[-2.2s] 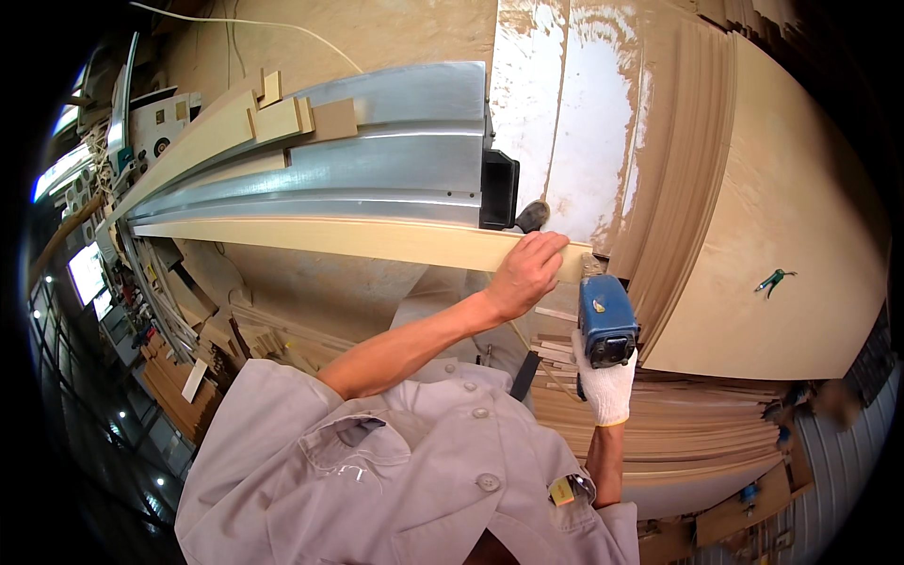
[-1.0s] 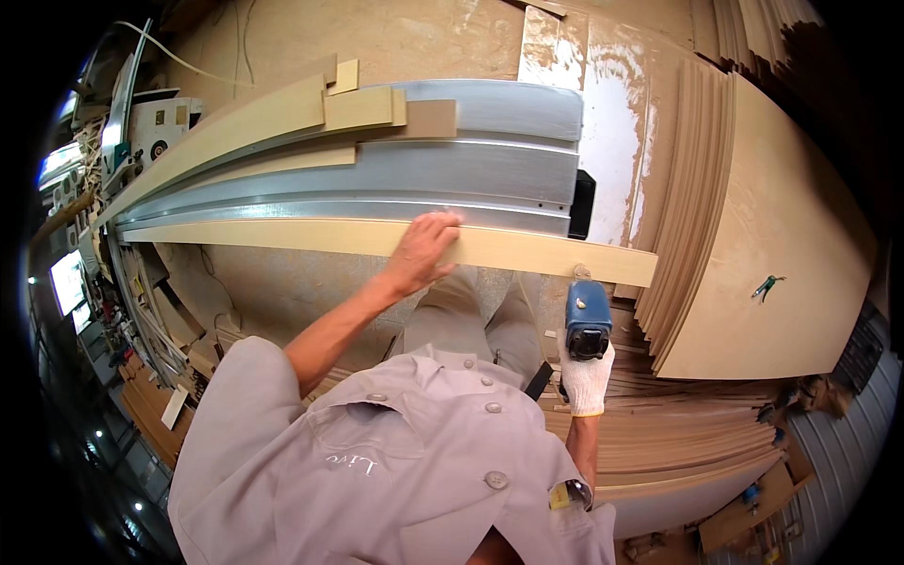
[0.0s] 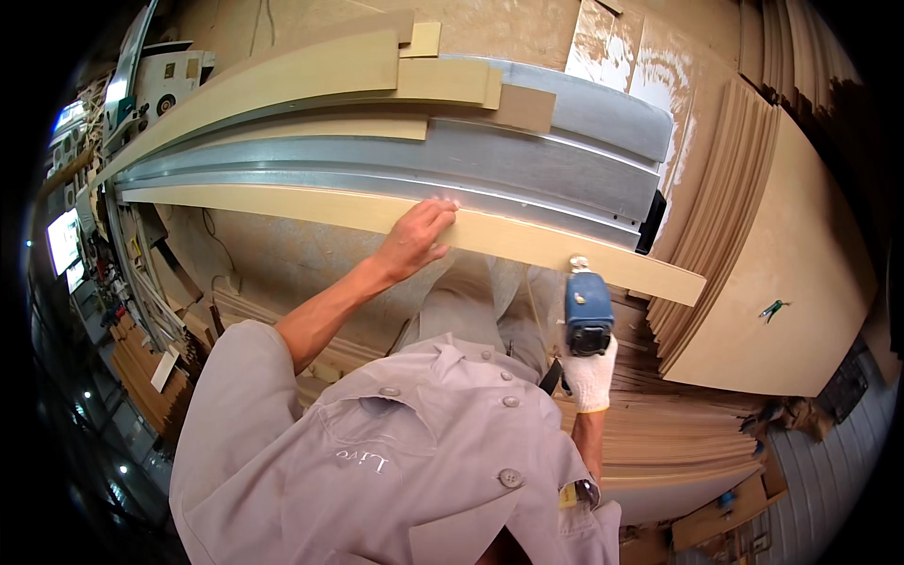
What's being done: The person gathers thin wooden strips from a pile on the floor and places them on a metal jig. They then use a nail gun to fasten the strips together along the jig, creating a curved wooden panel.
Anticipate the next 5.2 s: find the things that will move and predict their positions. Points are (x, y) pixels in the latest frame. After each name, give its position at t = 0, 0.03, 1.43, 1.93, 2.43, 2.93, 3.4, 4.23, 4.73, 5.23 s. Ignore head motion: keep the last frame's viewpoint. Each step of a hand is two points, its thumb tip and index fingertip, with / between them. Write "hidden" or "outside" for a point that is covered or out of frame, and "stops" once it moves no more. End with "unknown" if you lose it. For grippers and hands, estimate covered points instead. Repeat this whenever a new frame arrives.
blue pneumatic nail gun: (588, 311) (582, 308) (627, 302) (672, 320) (629, 316) (684, 326) (587, 309) (572, 304) (618, 318) (659, 325)
left hand: (443, 246)/(452, 221) (443, 245)/(452, 221) (447, 241)/(438, 227) (442, 239)/(434, 225) (446, 236)/(439, 223) (451, 235)/(444, 224) (453, 238)/(450, 221) (459, 239)/(457, 218) (449, 233)/(451, 213) (447, 229)/(443, 216)
right hand: (562, 330)/(577, 325) (557, 327)/(569, 323) (602, 314)/(606, 314) (650, 324)/(652, 320) (601, 324)/(605, 323) (677, 320)/(681, 314) (561, 322)/(565, 314) (547, 319)/(552, 316) (596, 328)/(597, 319) (637, 329)/(638, 322)

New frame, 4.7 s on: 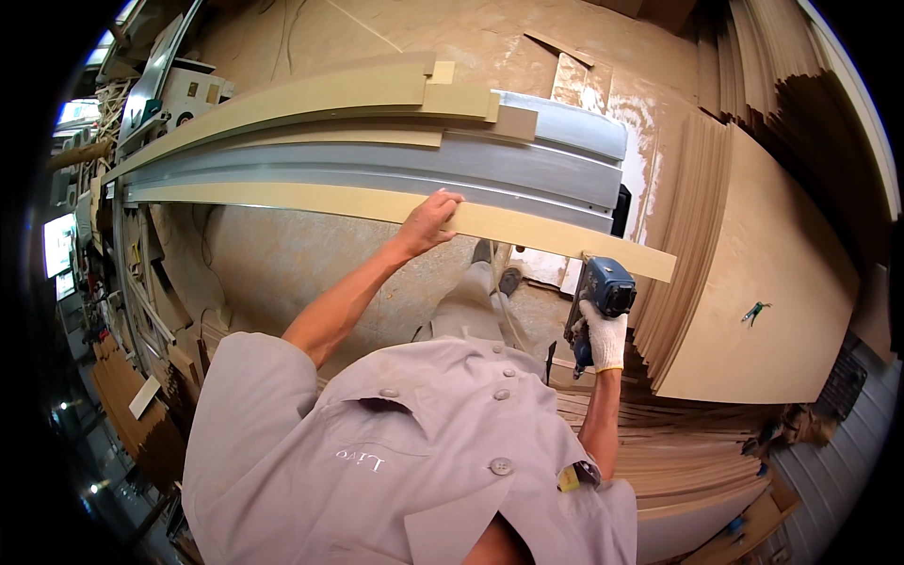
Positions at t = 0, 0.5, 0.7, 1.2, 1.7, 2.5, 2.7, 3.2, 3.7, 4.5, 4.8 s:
blue pneumatic nail gun: (603, 292) (641, 300) (655, 306) (647, 316) (558, 305) (397, 244) (392, 243) (367, 234) (411, 258) (400, 238) (399, 237)
left hand: (452, 232)/(454, 212) (450, 228)/(448, 214) (449, 227)/(443, 215) (451, 225)/(448, 211) (448, 227)/(447, 207) (274, 209)/(273, 195) (272, 212)/(273, 195) (273, 212)/(270, 197) (357, 222)/(356, 204) stops
right hand: (585, 302)/(584, 297) (622, 305)/(622, 301) (639, 310)/(640, 306) (630, 314)/(633, 307) (533, 310)/(538, 302) (372, 264)/(386, 257) (366, 260)/(381, 256) (346, 250)/(354, 252) (381, 271)/(403, 268) (375, 255)/(385, 256) (377, 254)/(385, 254)

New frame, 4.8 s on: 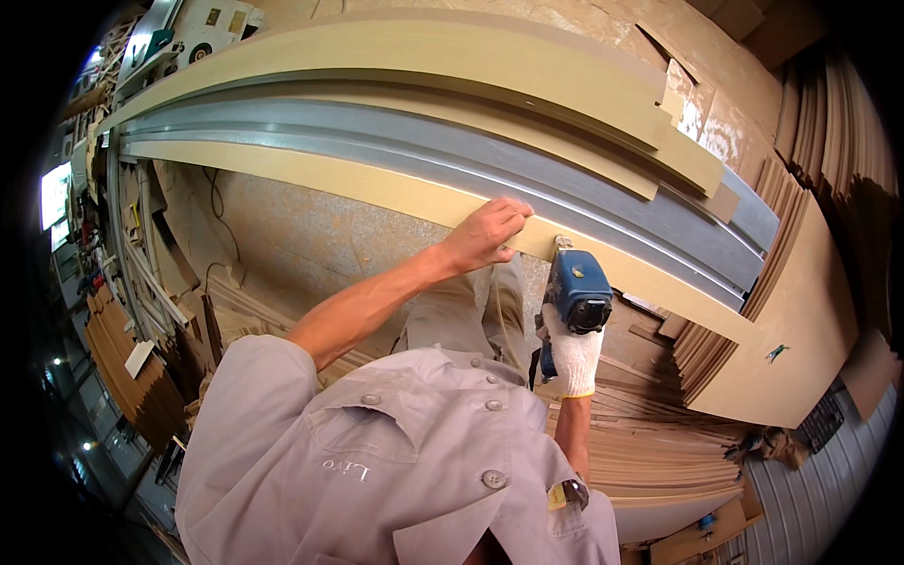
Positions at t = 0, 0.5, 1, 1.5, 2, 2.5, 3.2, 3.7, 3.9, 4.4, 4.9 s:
blue pneumatic nail gun: (579, 292) (591, 295) (625, 307) (660, 327) (654, 337) (252, 214) (148, 184) (119, 170) (121, 173) (112, 182) (107, 185)
left hand: (510, 249)/(512, 232) (509, 249)/(516, 227) (503, 243)/(513, 222) (497, 239)/(497, 225) (496, 253)/(495, 226) (269, 290)/(236, 264) (177, 280)/(169, 285) (158, 245)/(159, 247) (149, 216)/(149, 216) (160, 201)/(159, 204) (148, 205)/(147, 206)
right hand: (548, 307)/(555, 307) (562, 308)/(567, 307) (598, 317)/(601, 318) (638, 330)/(640, 323) (636, 333)/(642, 322) (241, 212)/(245, 189) (143, 182)/(149, 183) (119, 172)/(122, 174) (123, 177)/(124, 175) (112, 187)/(115, 181) (108, 188)/(111, 190)

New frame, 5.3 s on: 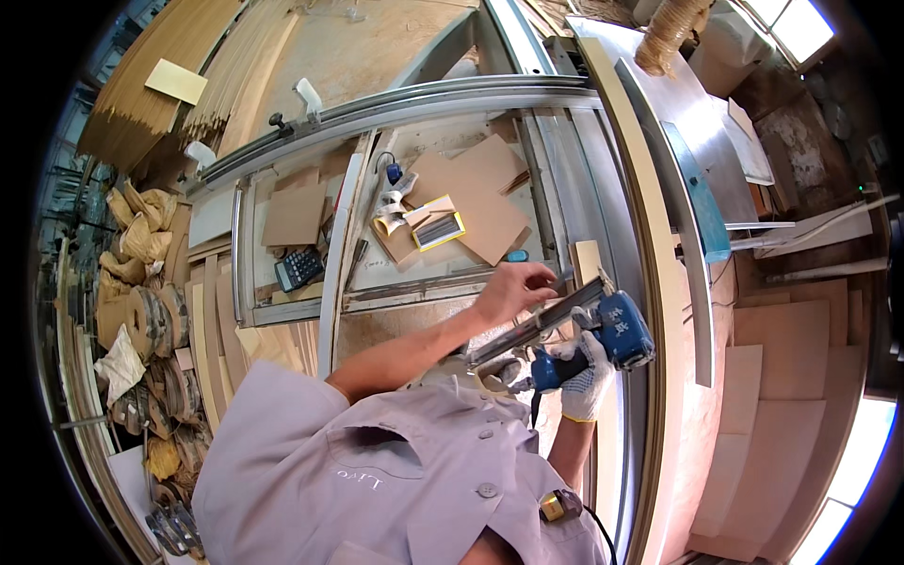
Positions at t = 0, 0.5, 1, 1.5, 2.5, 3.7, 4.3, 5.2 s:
blue pneumatic nail gun: (593, 338) (599, 360) (607, 371) (607, 375) (619, 367) (593, 535) outside outside
small strip of metal nails: (555, 287) (576, 315) (587, 325) (591, 331) hidden hidden hidden hidden
left hand: (552, 291)/(550, 280) (569, 318)/(569, 315) (581, 337)/(578, 334) (587, 337)/(583, 332) (533, 303)/(526, 303) (591, 439)/(604, 431) (594, 533)/(608, 534) outside
right hand: (590, 335)/(580, 338) (593, 359)/(582, 338) (598, 371)/(589, 364) (599, 375)/(587, 361) (629, 371)/(617, 357) (590, 524)/(594, 521) outside outside

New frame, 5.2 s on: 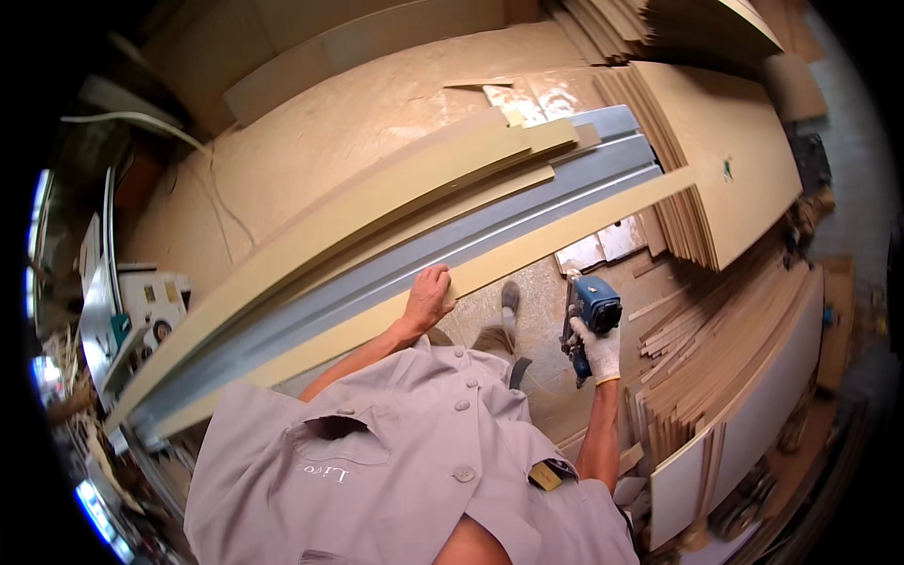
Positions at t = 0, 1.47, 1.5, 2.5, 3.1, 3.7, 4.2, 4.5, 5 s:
blue pneumatic nail gun: (592, 311) (641, 218) (642, 217) (604, 248) (641, 231) (599, 257) (479, 308) stops
left hand: (453, 304)/(448, 279) (441, 304)/(438, 283) (441, 303)/(437, 282) (442, 300)/(437, 287) (439, 300)/(434, 292) (445, 300)/(439, 281) (309, 371)/(301, 353) (311, 374)/(304, 355) (310, 375)/(304, 360)
right hand: (574, 321)/(575, 314) (634, 229)/(633, 228) (633, 229)/(632, 228) (599, 265)/(598, 264) (633, 244)/(632, 242) (590, 270)/(590, 268) (469, 329)/(470, 325) (472, 335)/(475, 328) (467, 341)/(477, 328)

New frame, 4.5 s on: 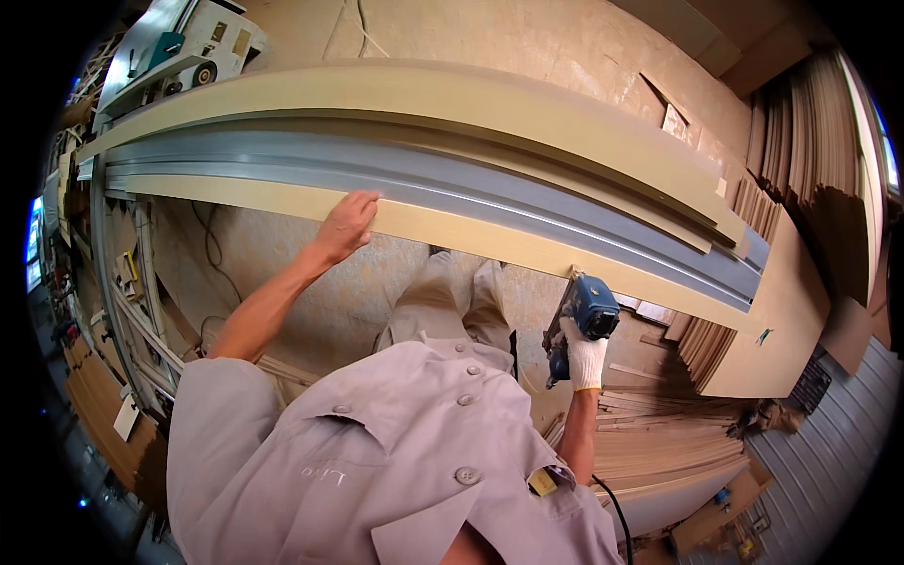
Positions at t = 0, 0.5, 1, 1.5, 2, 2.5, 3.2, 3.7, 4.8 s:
blue pneumatic nail gun: (590, 309) (583, 308) (570, 300) (569, 293) (613, 311) (644, 317) (645, 319) (550, 292) (631, 323)
left hand: (364, 234)/(373, 210) (365, 237)/(373, 218) (375, 239)/(380, 221) (373, 239)/(378, 218) (367, 235)/(366, 221) (363, 232)/(365, 218) (373, 227)/(379, 209) (382, 220)/(384, 206) (365, 223)/(359, 216)
right hand: (564, 323)/(568, 318) (556, 324)/(567, 318) (545, 320)/(556, 316) (550, 311)/(555, 307) (592, 325)/(595, 323) (626, 328)/(631, 326) (628, 320)/(627, 315) (535, 306)/(539, 302) (616, 329)/(615, 335)

